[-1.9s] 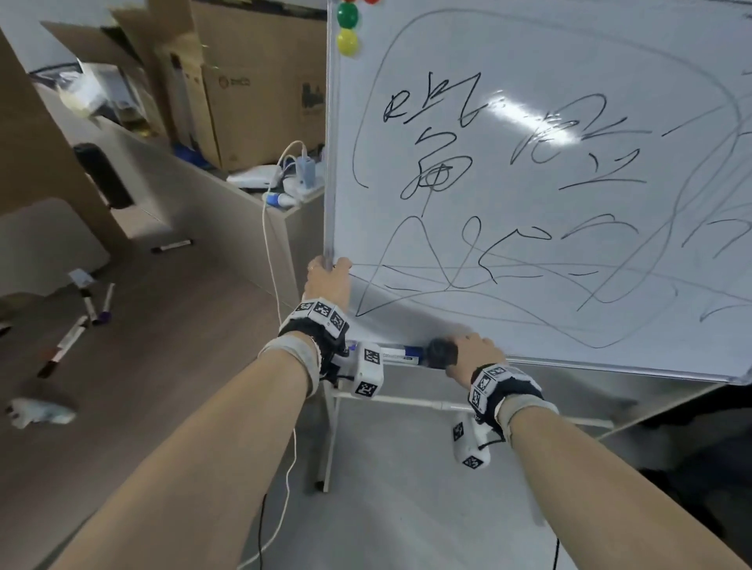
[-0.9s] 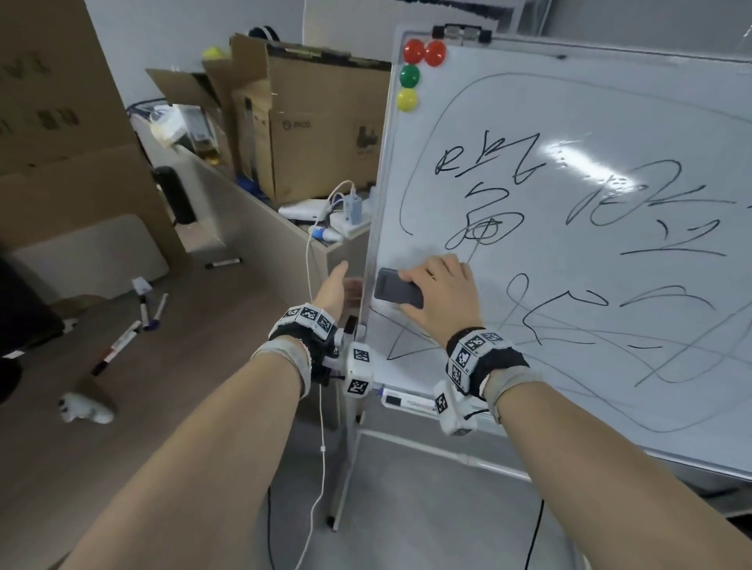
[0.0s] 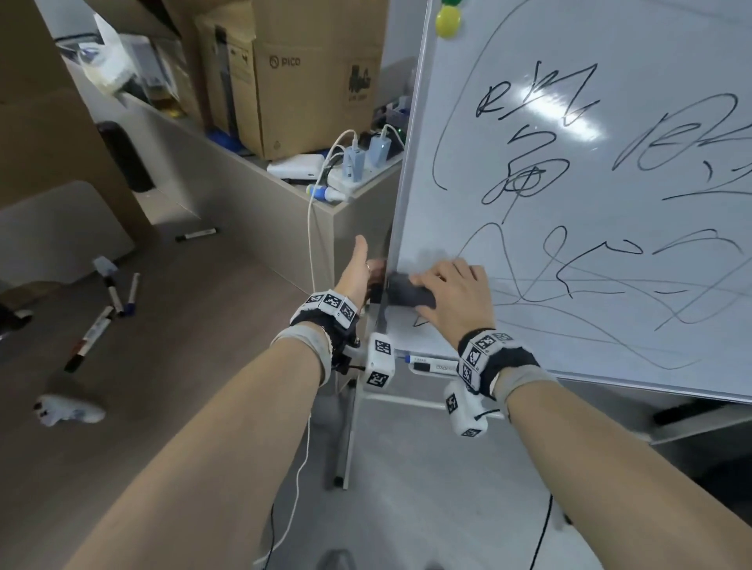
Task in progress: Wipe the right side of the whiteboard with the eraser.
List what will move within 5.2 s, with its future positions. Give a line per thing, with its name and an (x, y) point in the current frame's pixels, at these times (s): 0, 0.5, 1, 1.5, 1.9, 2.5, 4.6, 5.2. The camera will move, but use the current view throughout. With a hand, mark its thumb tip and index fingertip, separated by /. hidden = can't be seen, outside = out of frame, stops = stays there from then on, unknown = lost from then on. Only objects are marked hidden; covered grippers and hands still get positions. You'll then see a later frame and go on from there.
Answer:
dark grey whiteboard eraser: (415, 291) (419, 280) (430, 345) (460, 318) (489, 254) (497, 319) (527, 252) (578, 226)
left hand: (360, 235)/(399, 267) (360, 232)/(399, 272) (383, 259)/(388, 264) (386, 254)/(387, 266) (385, 254)/(386, 267) (380, 281)/(368, 279) (459, 368)/(448, 369) (460, 380)/(451, 383)
right hand: (417, 314)/(420, 285) (419, 301)/(427, 271) (433, 376)/(434, 343) (455, 337)/(459, 308) (483, 274)/(495, 243) (497, 339)/(498, 309) (524, 271)/(532, 242) (570, 246)/(584, 215)

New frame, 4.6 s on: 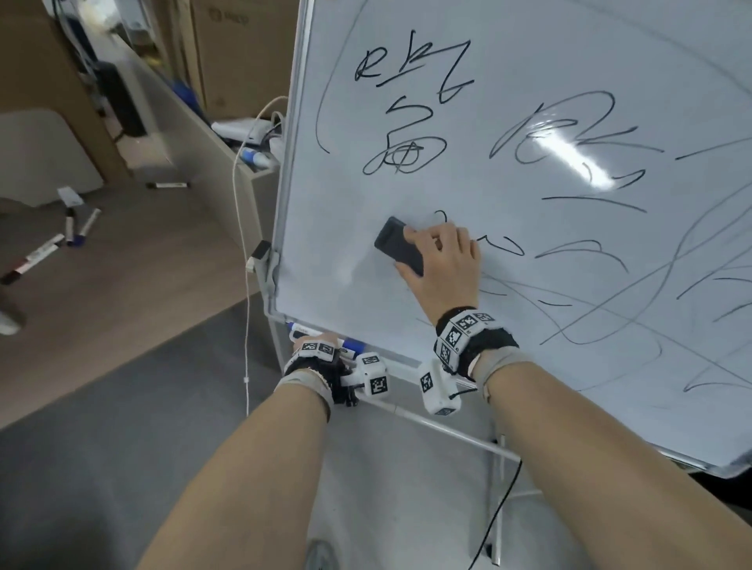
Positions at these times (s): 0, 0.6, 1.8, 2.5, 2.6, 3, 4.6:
dark grey whiteboard eraser: (403, 246) (446, 225) (418, 337) (517, 255) (510, 263) (500, 239) (437, 350)
left hand: (343, 358)/(337, 357) (341, 370)/(333, 371) (331, 371)/(326, 358) (409, 392)/(400, 397) (410, 397)/(406, 409) (401, 382)/(395, 379) (395, 373)/(388, 385)
right hand: (403, 267)/(414, 237) (442, 246)/(460, 215) (416, 360)/(423, 331) (512, 279)/(536, 251) (506, 287)/(527, 258) (501, 264)/(519, 231) (436, 375)/(440, 346)

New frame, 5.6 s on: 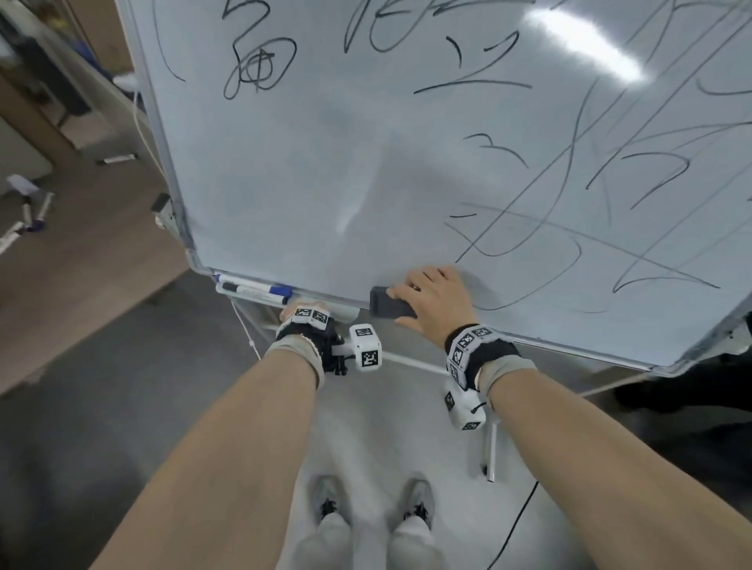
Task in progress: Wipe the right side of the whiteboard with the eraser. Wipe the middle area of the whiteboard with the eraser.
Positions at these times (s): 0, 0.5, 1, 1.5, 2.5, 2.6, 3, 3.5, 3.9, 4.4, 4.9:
dark grey whiteboard eraser: (397, 303) (439, 240) (511, 178) (448, 289) (475, 297) (503, 239) (488, 291) (583, 217) (538, 326) (506, 338) (638, 244)
left hand: (328, 333)/(323, 334) (369, 337)/(355, 324) (369, 346)/(355, 327) (361, 349)/(356, 334) (357, 299)/(374, 314) (362, 298)/(385, 311) (364, 297)/(379, 308) (404, 312)/(428, 321) (421, 319)/(448, 322) (422, 313)/(461, 323) (417, 316)/(426, 338)
right hand: (399, 328)/(398, 298) (444, 257)/(452, 228) (515, 193)/(535, 166) (450, 304)/(455, 278) (478, 318)/(479, 290) (506, 261)/(517, 231) (493, 307)/(496, 281) (587, 236)/(608, 204) (542, 343)/(544, 317) (514, 355)/(509, 334) (636, 265)/(666, 238)

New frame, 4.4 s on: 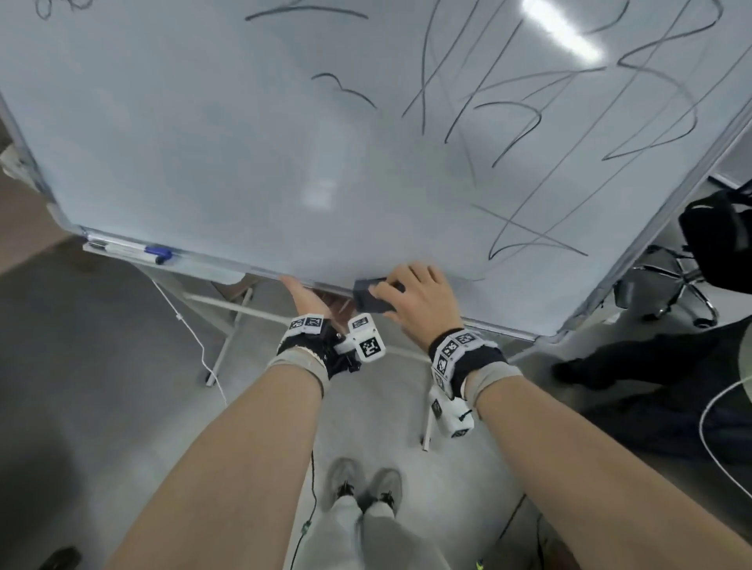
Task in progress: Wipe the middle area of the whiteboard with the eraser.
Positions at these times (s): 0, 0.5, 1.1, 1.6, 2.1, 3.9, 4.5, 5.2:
dark grey whiteboard eraser: (381, 296) (485, 192) (539, 210) (504, 271) (559, 279) (594, 126) (440, 165) (621, 48)
left hand: (294, 268)/(344, 282) (307, 276)/(335, 303) (356, 281)/(381, 305) (374, 286)/(377, 310) (396, 278)/(382, 319) (377, 185)/(358, 248) (362, 184)/(348, 228) (376, 130)/(331, 194)
right hand: (389, 314)/(381, 292) (485, 215)/(510, 185) (532, 239)/(560, 204) (502, 297)/(514, 265) (559, 296)/(579, 269) (579, 154)/(627, 124) (435, 195)/(459, 157) (584, 68)/(644, 57)

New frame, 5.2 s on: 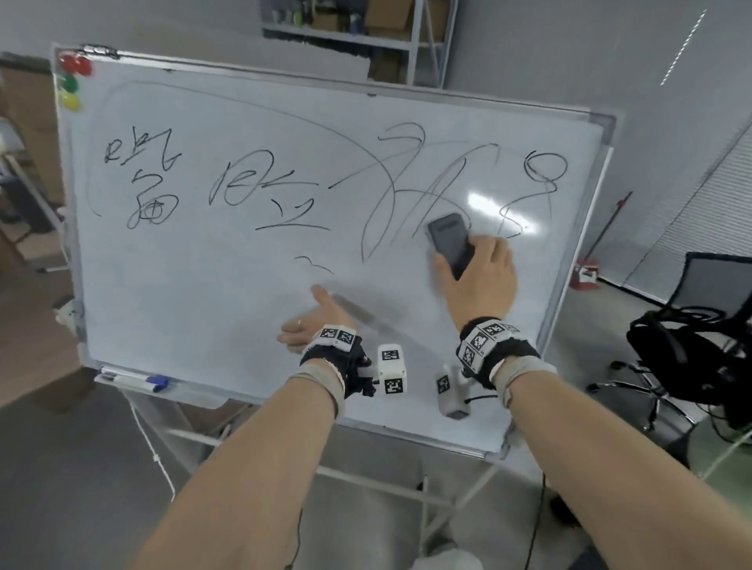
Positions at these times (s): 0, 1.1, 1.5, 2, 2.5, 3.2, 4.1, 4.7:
dark grey whiteboard eraser: (452, 244) (447, 321) (543, 217) (489, 225) (468, 182) (401, 217) (412, 233) (434, 234)
left hand: (317, 290)/(287, 333) (340, 312)/(305, 339) (367, 270)/(323, 310) (352, 272)/(319, 306) (337, 276)/(310, 305) (289, 294)/(275, 318) (290, 300)/(273, 317) (283, 291)/(279, 320)
right hand: (434, 255)/(468, 248) (441, 340)/(462, 316) (529, 229)/(569, 213) (496, 251)/(509, 217) (475, 202)/(493, 169) (413, 235)/(416, 202) (421, 248)/(425, 215) (440, 252)/(451, 219)

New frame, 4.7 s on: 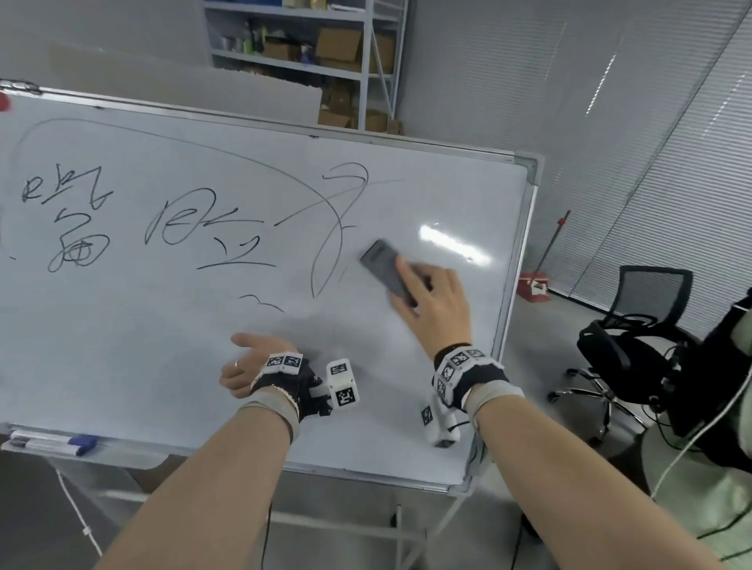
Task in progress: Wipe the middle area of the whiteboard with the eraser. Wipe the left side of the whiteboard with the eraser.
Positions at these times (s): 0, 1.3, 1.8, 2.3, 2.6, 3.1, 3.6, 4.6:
dark grey whiteboard eraser: (390, 271) (323, 183) (382, 176) (331, 245) (283, 264) (353, 260) (303, 204) (242, 310)
left hand: (233, 338)/(231, 368) (211, 338)/(194, 342) (217, 352)/(200, 345) (209, 352)/(198, 358) (190, 353)/(173, 356) (189, 333)/(196, 354) (151, 323)/(148, 345) (150, 319)/(123, 341)
right hand: (398, 289)/(406, 257) (335, 202)/(336, 165) (384, 200)/(394, 166) (338, 270)/(340, 237) (299, 280)/(293, 245) (357, 282)/(370, 257) (311, 234)/(319, 200) (259, 323)/(250, 299)

